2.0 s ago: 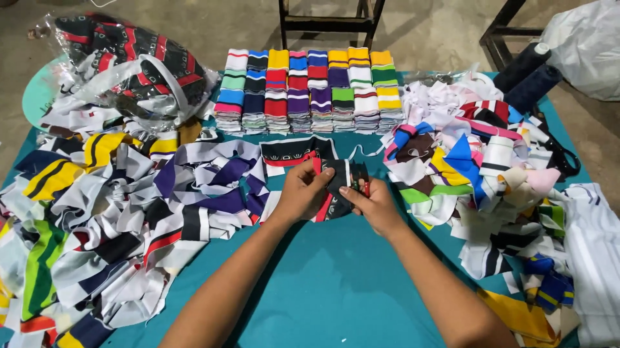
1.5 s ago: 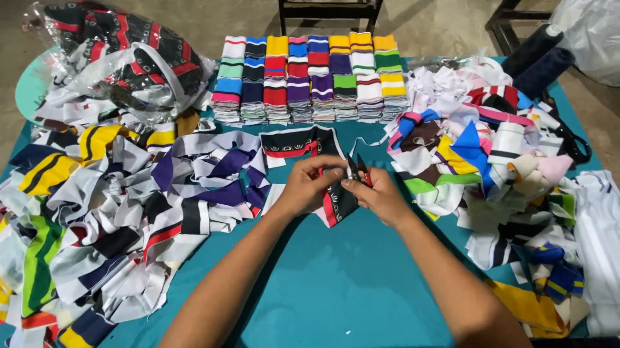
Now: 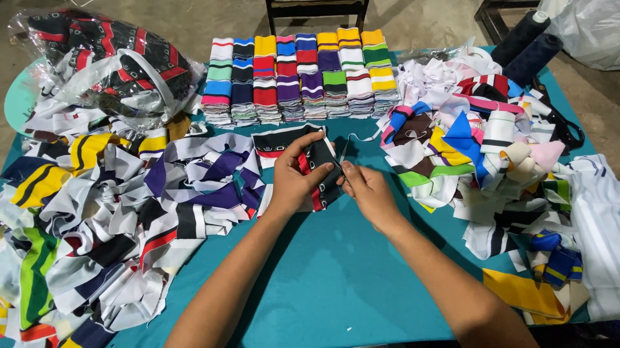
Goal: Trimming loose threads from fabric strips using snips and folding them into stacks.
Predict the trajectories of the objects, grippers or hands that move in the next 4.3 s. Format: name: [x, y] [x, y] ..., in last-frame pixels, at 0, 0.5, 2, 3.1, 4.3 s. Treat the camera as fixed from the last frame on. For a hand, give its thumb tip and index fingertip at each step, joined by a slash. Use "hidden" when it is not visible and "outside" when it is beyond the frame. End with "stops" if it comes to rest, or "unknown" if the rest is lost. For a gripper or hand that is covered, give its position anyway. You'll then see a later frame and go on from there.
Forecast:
black patterned fabric strip with red and white edges: [318, 160] [321, 158] [326, 158] [332, 161] [337, 162]
red-handled thread snips: [340, 169] [343, 167] [347, 165] [349, 164] [355, 163]
left hand: [332, 166]/[321, 132] [345, 173]/[332, 136] [347, 175]/[334, 133] [350, 179]/[339, 134] [355, 184]/[345, 135]
right hand: [345, 161]/[343, 193] [346, 159]/[346, 190] [350, 158]/[351, 190] [353, 158]/[352, 187] [356, 152]/[356, 184]

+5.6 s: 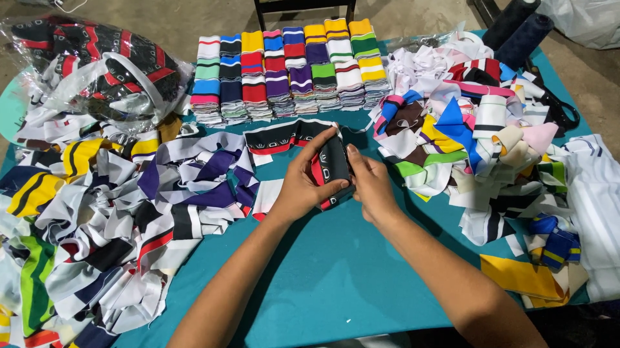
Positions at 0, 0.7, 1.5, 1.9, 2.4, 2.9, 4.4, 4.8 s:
black patterned fabric strip with red and white edges: [329, 158] [332, 158] [335, 162] [341, 158] [345, 178] [328, 165] [324, 185] [320, 186]
red-handled thread snips: [348, 158] [352, 159] [368, 145] [379, 142] [388, 140] [367, 139] [353, 156] [349, 162]
left hand: [348, 183]/[331, 126] [349, 188]/[334, 127] [349, 180]/[338, 128] [351, 182]/[336, 127] [321, 142]/[341, 162] [311, 130]/[296, 134] [322, 171]/[322, 174] [326, 172]/[325, 168]
right hand: [345, 141]/[347, 178] [354, 142]/[352, 176] [344, 149]/[351, 154] [362, 142]/[371, 147] [362, 148]/[345, 125] [343, 152]/[350, 152] [334, 167]/[337, 167] [331, 176]/[338, 179]

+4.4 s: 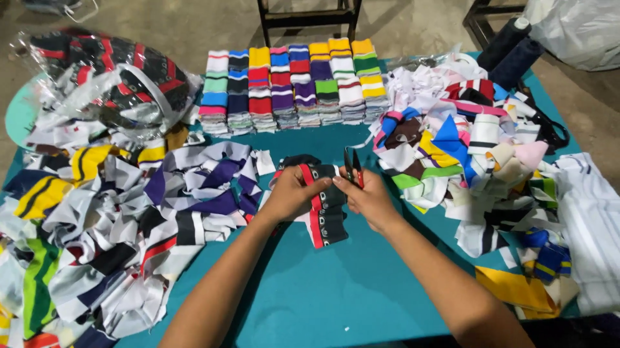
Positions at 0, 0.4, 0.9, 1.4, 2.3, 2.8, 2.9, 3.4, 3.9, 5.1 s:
red-handled thread snips: [354, 169] [349, 174] [354, 169] [360, 166] [344, 187] [344, 184] [344, 184] [344, 181] [345, 180] [350, 178]
left hand: [323, 183]/[323, 185] [327, 184]/[326, 180] [318, 170]/[302, 159] [328, 177]/[330, 161] [332, 181]/[322, 147] [334, 185]/[324, 144] [334, 186]/[324, 145] [337, 186]/[325, 144] [340, 192]/[328, 147] [346, 197]/[336, 148]
right hand: [334, 179]/[337, 179] [332, 188]/[338, 190] [333, 181]/[336, 180] [340, 167]/[341, 166] [345, 170]/[340, 195] [344, 170]/[342, 194] [344, 169]/[342, 195] [346, 170]/[345, 193] [348, 168]/[347, 189] [350, 167]/[350, 189]

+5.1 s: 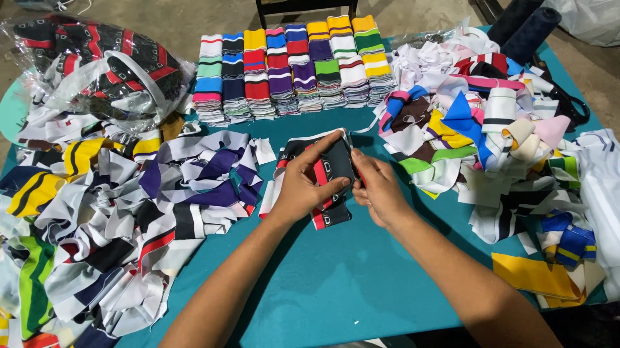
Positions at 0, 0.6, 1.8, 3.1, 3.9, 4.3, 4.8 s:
left hand: [351, 182]/[338, 128] [349, 183]/[338, 129] [353, 190]/[343, 130] [350, 188]/[337, 126] [354, 194]/[345, 132] [354, 195]/[346, 133] [357, 198]/[351, 136]

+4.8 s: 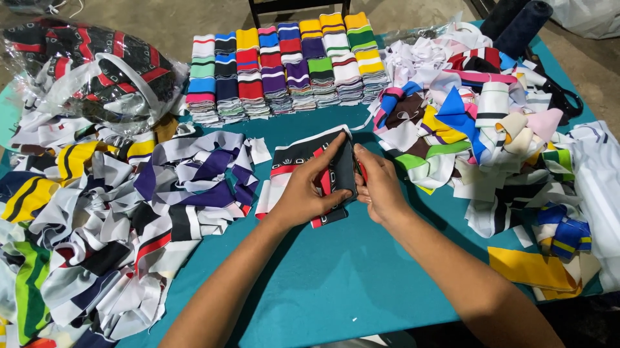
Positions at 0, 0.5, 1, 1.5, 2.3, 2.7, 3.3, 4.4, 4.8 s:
black patterned fabric strip with red and white edges: [334, 171] [325, 170] [322, 163] [317, 175] [340, 172] [328, 177] [327, 182] [330, 180] [327, 174]
red-handled thread snips: [359, 162] [369, 153] [365, 142] [372, 134] [373, 143] [357, 148] [356, 149] [358, 149] [363, 144]
left hand: [351, 196]/[344, 134] [337, 180]/[319, 117] [337, 173]/[312, 110] [306, 146]/[299, 108] [340, 173]/[338, 185] [328, 148]/[326, 163] [329, 160]/[324, 182] [342, 169]/[330, 194] [330, 163]/[317, 134]
right hand: [354, 145]/[356, 171] [372, 133]/[357, 157] [357, 150]/[362, 158] [364, 136]/[355, 151] [351, 146]/[355, 151] [337, 156]/[338, 151] [337, 158]/[338, 156] [338, 159]/[338, 154] [341, 154]/[340, 150]

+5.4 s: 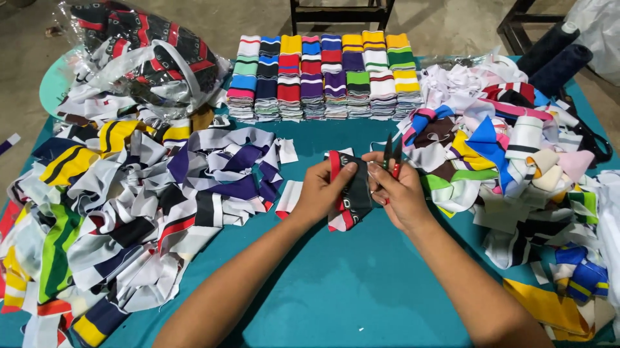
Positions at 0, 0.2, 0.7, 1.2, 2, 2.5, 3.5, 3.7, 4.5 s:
black patterned fabric strip with red and white edges: [350, 188] [345, 184] [342, 179] [343, 176] [342, 175] [344, 174] [349, 177] [347, 176] [351, 180]
red-handled thread snips: [392, 157] [386, 151] [365, 179] [365, 178] [363, 177] [366, 176] [368, 172] stops
left hand: [354, 165]/[348, 183] [346, 155]/[345, 167] [348, 166]/[343, 160] [355, 177]/[347, 160] [353, 177]/[345, 159] [357, 180]/[348, 160] [364, 187]/[359, 165] [362, 186]/[357, 164] [364, 191]/[363, 171]
right hand: [369, 165]/[364, 155] [385, 152]/[370, 154] [371, 169]/[355, 185] [368, 166]/[363, 188] [364, 165]/[368, 191] [367, 163]/[368, 189] stops

